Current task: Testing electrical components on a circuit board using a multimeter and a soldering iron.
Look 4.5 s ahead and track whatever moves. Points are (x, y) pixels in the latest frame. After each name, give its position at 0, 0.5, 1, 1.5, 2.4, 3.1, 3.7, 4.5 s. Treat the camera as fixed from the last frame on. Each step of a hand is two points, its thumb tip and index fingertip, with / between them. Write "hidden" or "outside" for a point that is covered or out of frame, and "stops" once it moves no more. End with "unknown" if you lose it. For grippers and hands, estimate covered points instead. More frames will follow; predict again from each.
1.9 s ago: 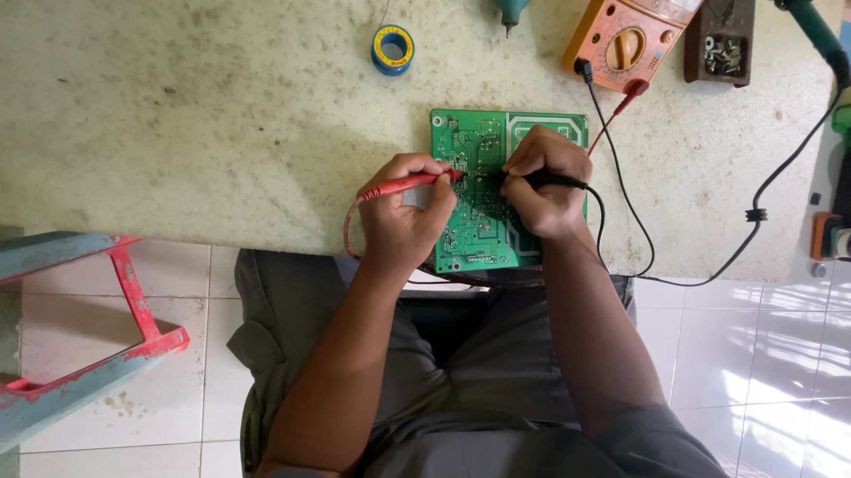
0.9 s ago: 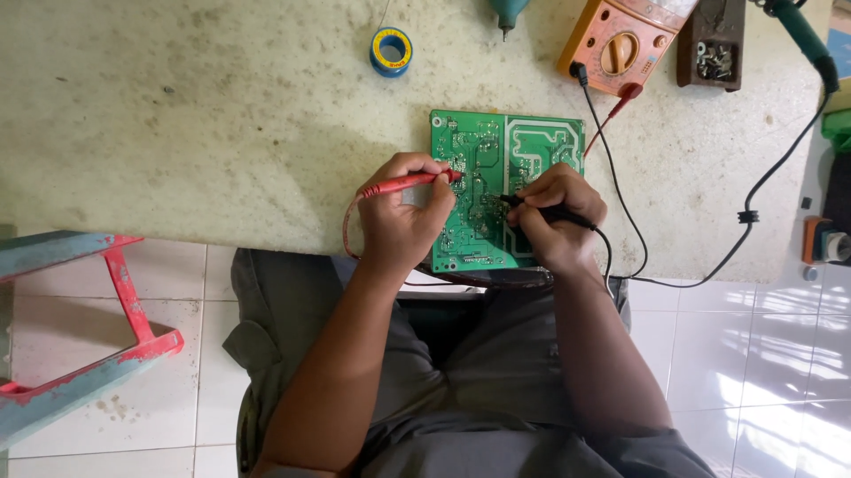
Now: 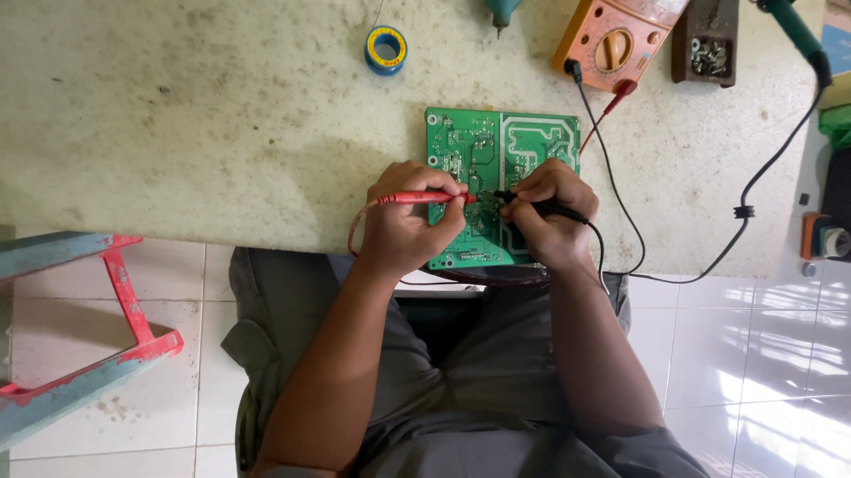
red multimeter probe: (425, 198) (428, 198) (428, 198) (427, 198) (403, 195) stops
left hand: (458, 195)/(458, 197) (462, 197)/(461, 197) (461, 197)/(460, 198) (460, 197)/(459, 197) (438, 191)/(437, 196) stops
right hand: (516, 199)/(524, 205) (514, 200)/(525, 205) (515, 199)/(525, 204) (514, 202)/(524, 208) (509, 203)/(519, 209) (505, 204)/(517, 210) (497, 206)/(509, 209) (498, 204)/(507, 208)

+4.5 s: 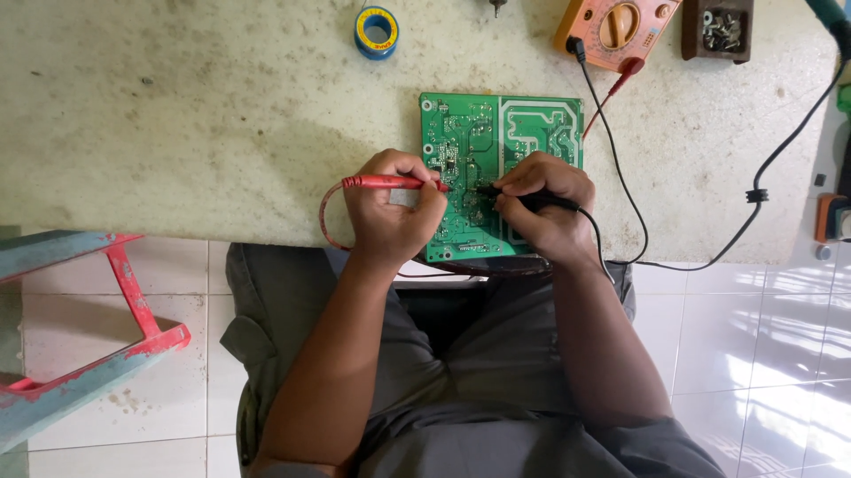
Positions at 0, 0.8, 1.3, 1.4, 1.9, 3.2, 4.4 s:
right hand: (497, 192)/(506, 197) (511, 196)/(523, 199) stops

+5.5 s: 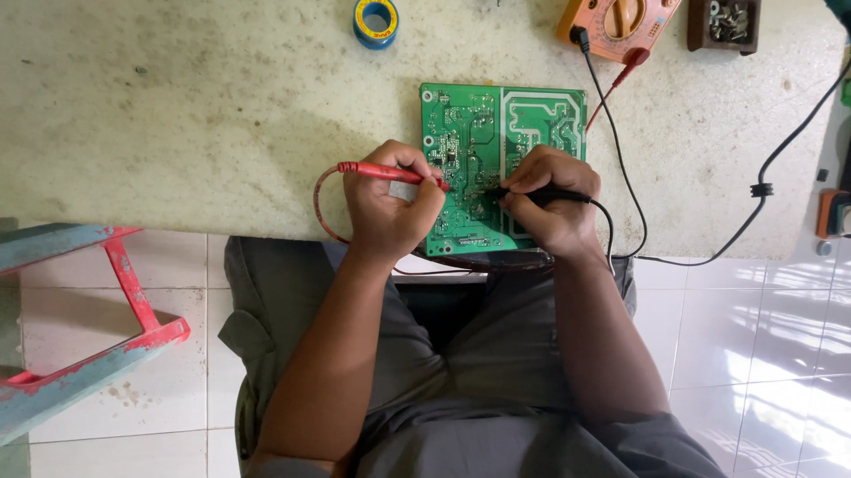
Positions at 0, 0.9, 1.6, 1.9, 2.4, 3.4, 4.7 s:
right hand: (505, 194)/(515, 196) (506, 192)/(516, 196) (507, 197)/(517, 199) (507, 196)/(517, 200) (508, 197)/(518, 201) (507, 197)/(518, 199) (490, 203)/(500, 204)

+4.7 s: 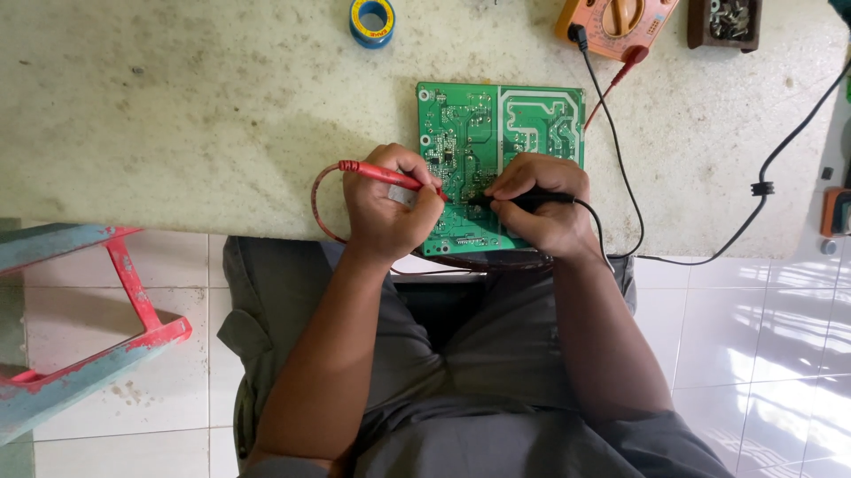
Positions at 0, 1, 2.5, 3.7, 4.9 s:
red multimeter probe: (392, 177) (393, 178) (397, 187) (416, 190) (417, 190)
black multimeter probe: (527, 198) (527, 198) (539, 226) stops
left hand: (429, 184)/(427, 189) (425, 183)/(424, 188) (435, 194)/(428, 199) (446, 198)/(446, 203) (449, 199)/(446, 201)
right hand: (488, 202)/(498, 202) (490, 201)/(500, 204) (506, 217)/(518, 228) (509, 214)/(517, 227) (517, 217)/(528, 228)

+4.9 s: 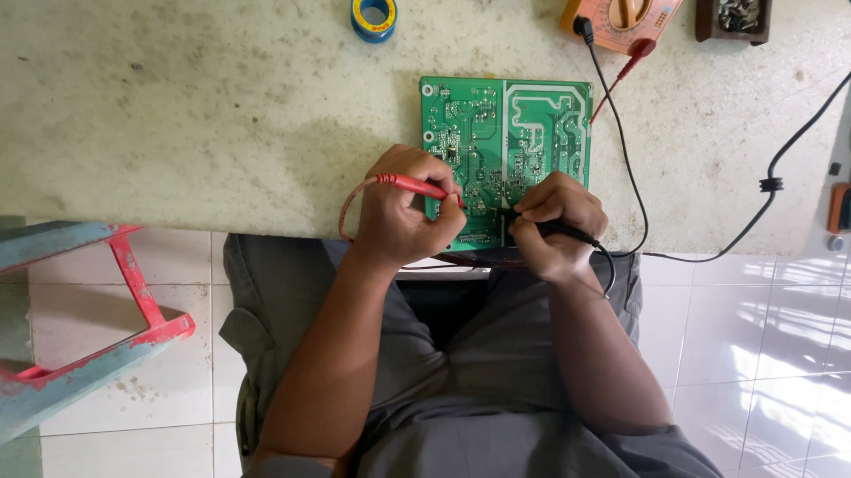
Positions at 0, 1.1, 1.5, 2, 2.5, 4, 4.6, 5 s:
right hand: (521, 215)/(532, 226) (518, 214)/(527, 226) (518, 214)/(527, 226) (514, 213)/(522, 224) (507, 213)/(513, 224) (514, 221)/(524, 233) stops

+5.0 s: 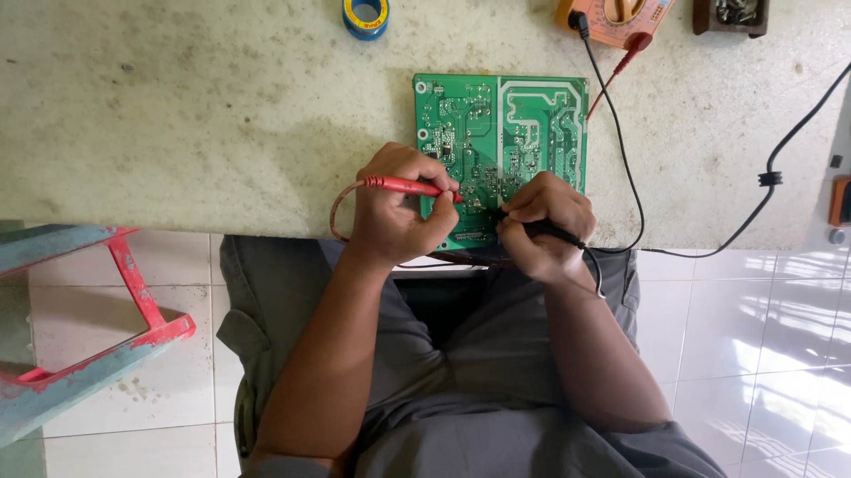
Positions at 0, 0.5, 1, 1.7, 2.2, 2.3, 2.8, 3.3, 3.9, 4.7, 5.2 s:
red multimeter probe: (414, 187) (412, 185) (414, 186) (331, 124) (350, 108) (343, 115) (338, 133) stops
black multimeter probe: (539, 226) (540, 230) (539, 230) (671, 199) (696, 125) (694, 132) (688, 142) stops
green-handled soldering iron: hidden hidden hidden outside outside outside outside outside outside (655, 247) (659, 220)
left hand: (447, 193)/(446, 196) (447, 191)/(446, 195) (447, 191)/(445, 198) (365, 108)/(362, 105) (372, 98)/(368, 90) (380, 112)/(341, 74) (402, 201)/(337, 158) (393, 317)/(394, 310) (418, 320)/(414, 320) (465, 157)/(385, 99) (455, 152)/(429, 89)
right hand: (508, 215)/(517, 228) (510, 216)/(520, 230) (510, 212)/(520, 227) (645, 191)/(666, 201) (679, 125)/(682, 123) (679, 128)/(691, 124) (680, 176)/(667, 156) outside/(805, 85) outside (672, 259)/(676, 246) (666, 230)/(671, 218)

